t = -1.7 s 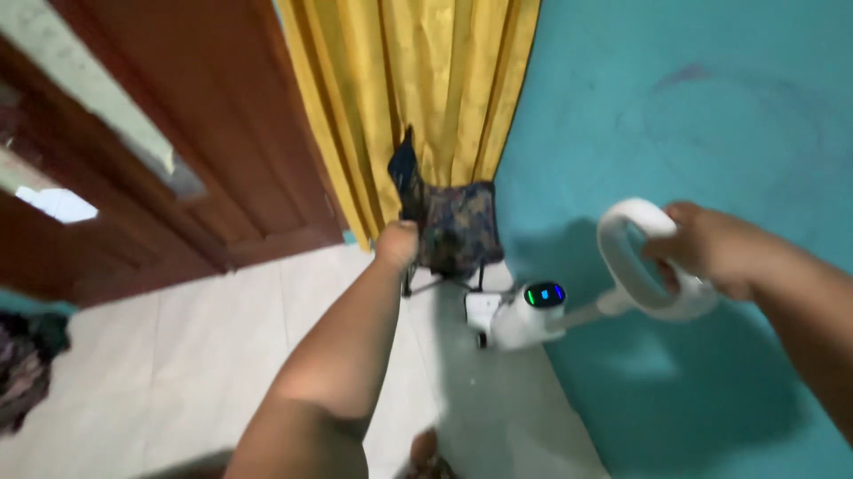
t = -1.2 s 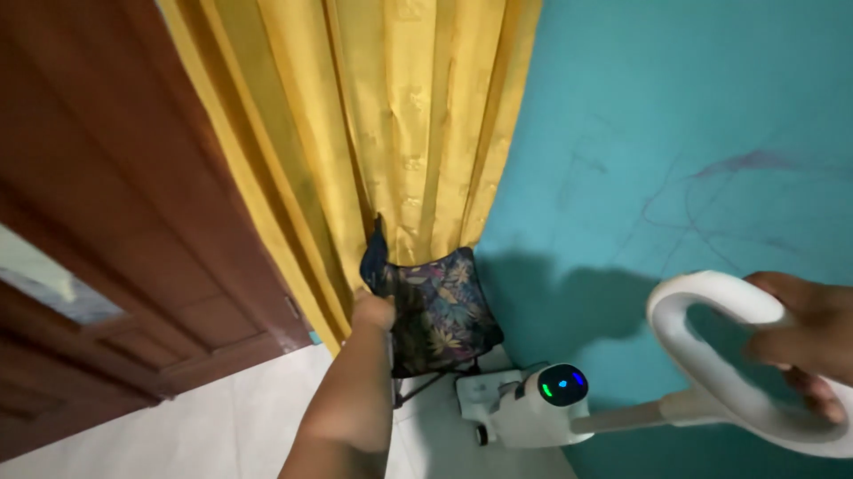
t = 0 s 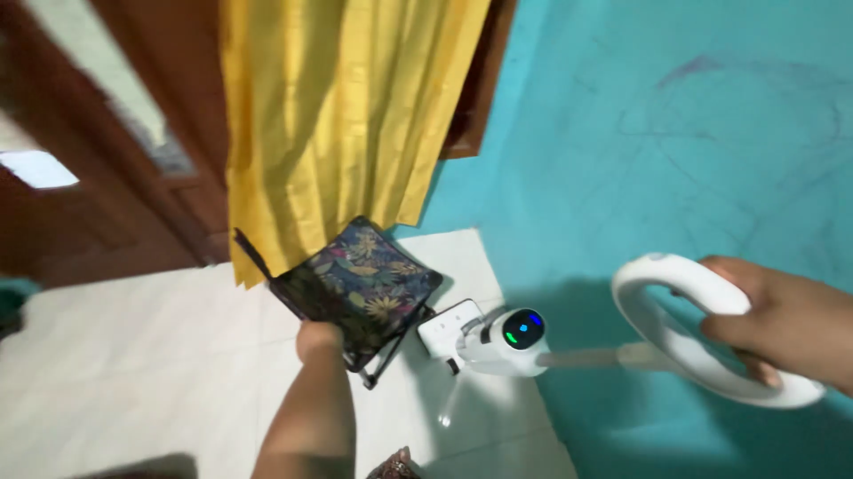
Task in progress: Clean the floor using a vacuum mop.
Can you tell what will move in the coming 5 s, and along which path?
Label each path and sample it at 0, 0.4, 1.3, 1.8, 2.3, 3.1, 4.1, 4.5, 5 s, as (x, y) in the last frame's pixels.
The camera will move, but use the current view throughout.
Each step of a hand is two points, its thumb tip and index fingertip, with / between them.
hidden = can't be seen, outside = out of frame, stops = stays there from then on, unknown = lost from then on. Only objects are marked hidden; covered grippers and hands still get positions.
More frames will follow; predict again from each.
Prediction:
white vacuum mop: (517, 346) (530, 427) outside outside outside (418, 316) (471, 377) outside outside
leaf-patterned folding chair: (353, 293) (330, 338) (292, 449) outside outside outside stops
left hand: (328, 322)/(319, 326) (277, 387)/(265, 388) outside outside outside (287, 377)/(296, 372) (340, 426)/(346, 409) outside/(443, 466) outside
right hand: (707, 328)/(690, 295) (810, 436)/(761, 381) unknown

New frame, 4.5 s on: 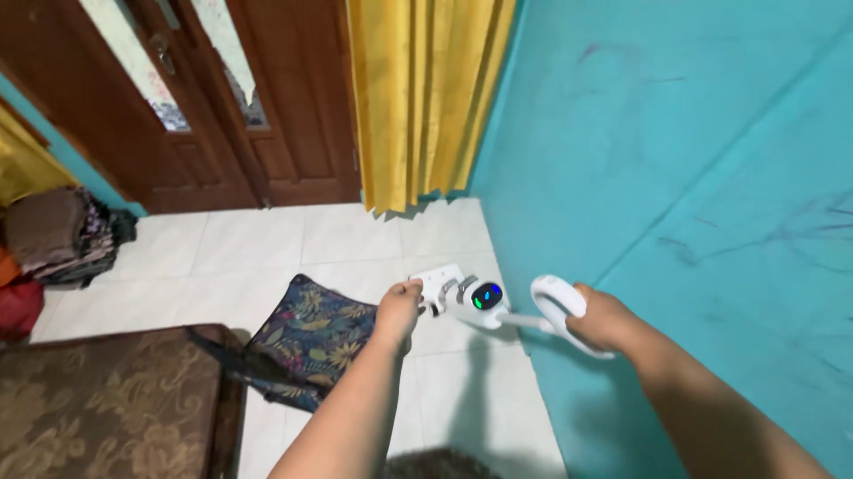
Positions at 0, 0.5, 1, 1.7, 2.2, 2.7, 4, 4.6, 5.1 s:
white vacuum mop: (485, 305) (576, 439) (582, 433) (537, 333) (515, 266) (494, 205) (514, 264) (577, 360) (581, 371)
left hand: (420, 285)/(424, 284) (496, 345)/(499, 341) (510, 347)/(511, 340) (449, 296)/(451, 292) (446, 256)/(448, 255) (434, 212)/(435, 216) (441, 252)/(443, 252) (472, 288)/(473, 284) (451, 322)/(450, 315)
right hand: (571, 322)/(569, 299) (707, 469)/(693, 441) (654, 456)/(667, 451) (596, 374)/(608, 358) (556, 300)/(566, 284) (521, 236)/(530, 224) (560, 292)/(566, 276) (667, 390)/(653, 371) (681, 373)/(657, 354)

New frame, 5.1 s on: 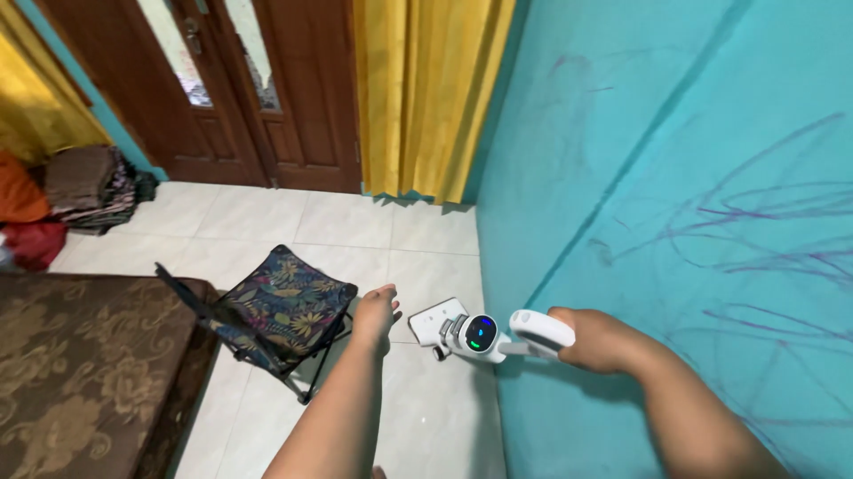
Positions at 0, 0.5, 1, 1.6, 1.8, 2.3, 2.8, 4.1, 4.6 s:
white vacuum mop: (480, 341) (411, 260) (371, 199) (382, 195) (386, 203) (400, 258) (410, 349) (313, 275) (268, 269)
left hand: (391, 290)/(395, 286) (348, 254)/(354, 253) (318, 227)/(324, 228) (323, 233)/(329, 236) (330, 234)/(336, 237) (352, 252)/(359, 252) (393, 287)/(400, 286) (264, 274)/(257, 274) (250, 297)/(245, 304)
right hand: (564, 353)/(550, 335) (470, 285)/(464, 270) (390, 231)/(397, 220) (407, 224)/(419, 215) (416, 229)/(429, 219) (454, 270)/(462, 255) (476, 330)/(492, 303) (325, 246)/(344, 214) (281, 245)/(290, 219)

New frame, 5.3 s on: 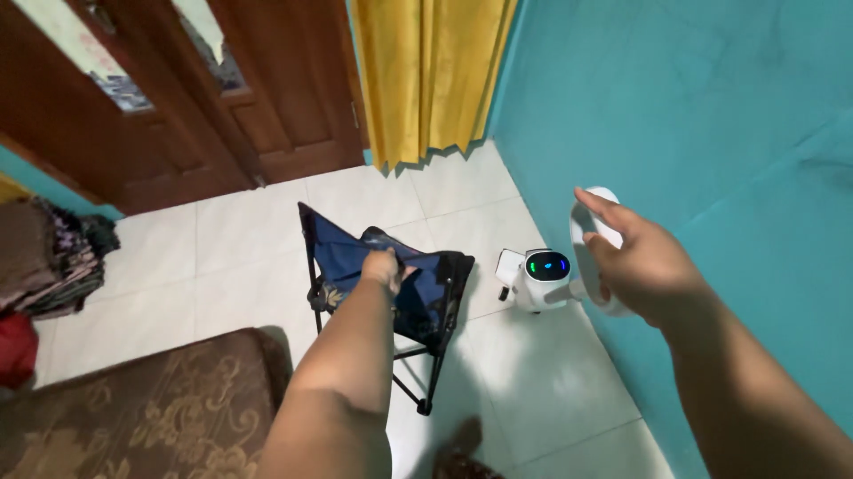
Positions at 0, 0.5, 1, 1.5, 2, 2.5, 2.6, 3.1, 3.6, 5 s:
white vacuum mop: (545, 279) (542, 181) (531, 145) (570, 152) (650, 230) (721, 326) (718, 327) outside outside (776, 426)
leaf-patterned folding chair: (400, 293) (440, 189) (454, 151) (447, 154) stops
left hand: (391, 248)/(398, 245) (418, 139)/(423, 141) (425, 112)/(425, 112) (478, 104)/(482, 91) (517, 186)/(517, 177) (681, 310)/(693, 304) (727, 346)/(741, 348) outside outside outside
right hand: (585, 236)/(577, 197) (603, 164)/(587, 138) (628, 160)/(614, 140) (633, 151)/(636, 107) (691, 222)/(687, 172) (759, 337)/(762, 283) (781, 365)/(777, 324) outside outside outside/(839, 469)

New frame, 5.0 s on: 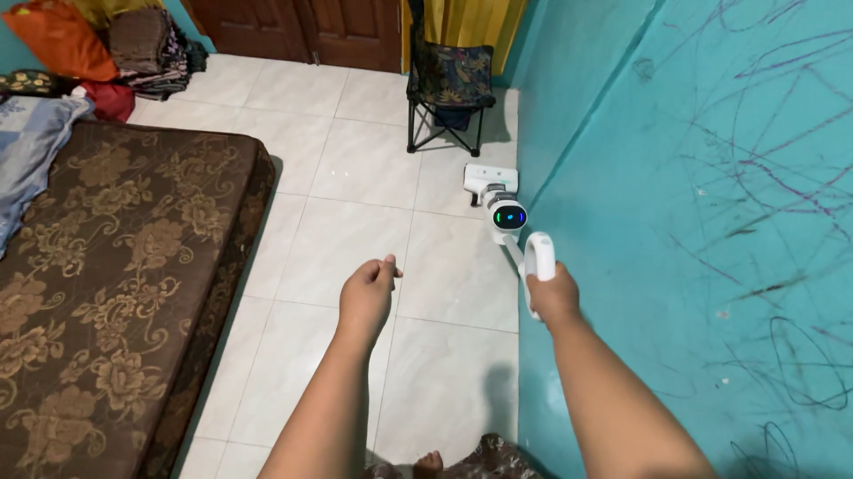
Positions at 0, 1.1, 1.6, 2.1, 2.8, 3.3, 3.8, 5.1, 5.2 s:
white vacuum mop: (508, 225) outside outside (480, 389) (428, 240) (421, 290) outside (311, 270) (308, 255)
left hand: (391, 256)/(399, 280) (462, 452)/(470, 470) outside (366, 380)/(378, 399) (308, 292)/(318, 312) (309, 317)/(321, 337) (281, 433)/(296, 450) (297, 319)/(311, 334) (308, 308)/(324, 323)
right hand: (531, 276)/(540, 270) outside outside (554, 445)/(543, 415) (440, 296)/(444, 286) (443, 323)/(446, 325) outside (332, 345)/(341, 320) (321, 326)/(332, 309)

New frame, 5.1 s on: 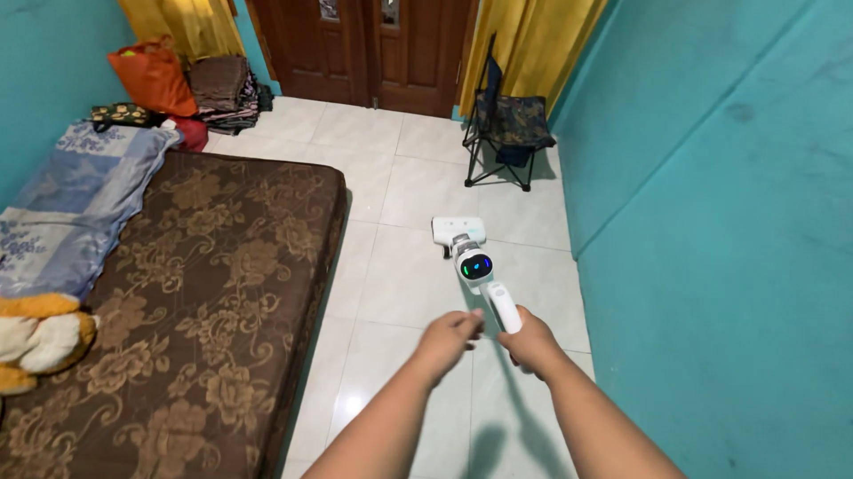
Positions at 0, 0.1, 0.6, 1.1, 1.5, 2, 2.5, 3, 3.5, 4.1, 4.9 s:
white vacuum mop: (476, 271) (469, 259) (463, 255) (440, 389) outside outside (362, 303) (361, 222) (361, 229) (337, 315) outside
left hand: (475, 312)/(480, 329) (483, 303)/(487, 320) (505, 285)/(504, 290) (510, 418)/(514, 420) outside outside (404, 335)/(411, 331) (389, 258)/(392, 258) (394, 277)/(396, 274) (378, 367)/(378, 354) outside
right hand: (502, 338)/(502, 317) (486, 321)/(489, 308) (483, 290)/(485, 286) (482, 400)/(473, 383) outside outside (383, 359)/(384, 352) (370, 261)/(370, 267) (372, 272)/(368, 283) (358, 351)/(353, 349) outside

